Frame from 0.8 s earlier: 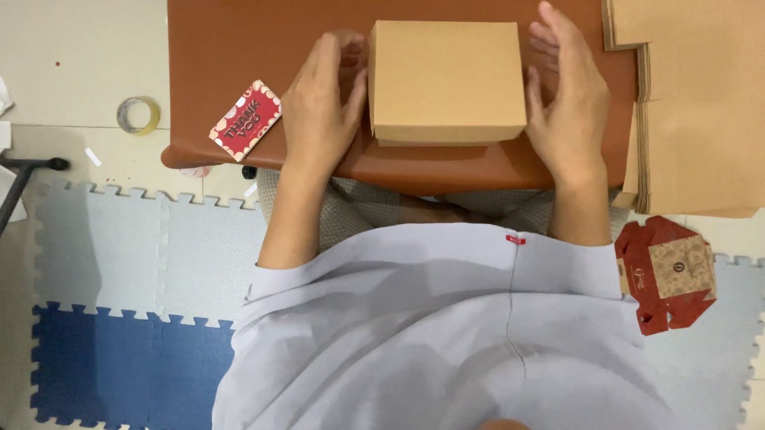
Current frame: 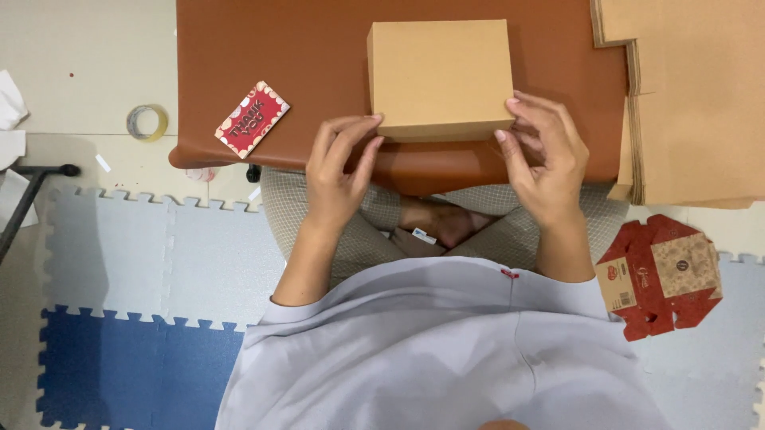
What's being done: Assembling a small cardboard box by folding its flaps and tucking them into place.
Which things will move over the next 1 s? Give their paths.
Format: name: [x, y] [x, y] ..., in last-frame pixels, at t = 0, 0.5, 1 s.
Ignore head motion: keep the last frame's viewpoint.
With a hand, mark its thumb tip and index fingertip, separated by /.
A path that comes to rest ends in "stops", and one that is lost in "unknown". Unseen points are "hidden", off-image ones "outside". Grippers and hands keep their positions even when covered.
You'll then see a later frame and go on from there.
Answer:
small folded brown cardboard box: [440, 79] [438, 80] [478, 35]
left hand: [381, 137]/[379, 119] [385, 138]/[382, 125] [413, 97]/[419, 70]
right hand: [502, 130]/[510, 101] [480, 139]/[497, 117] [521, 102]/[544, 76]

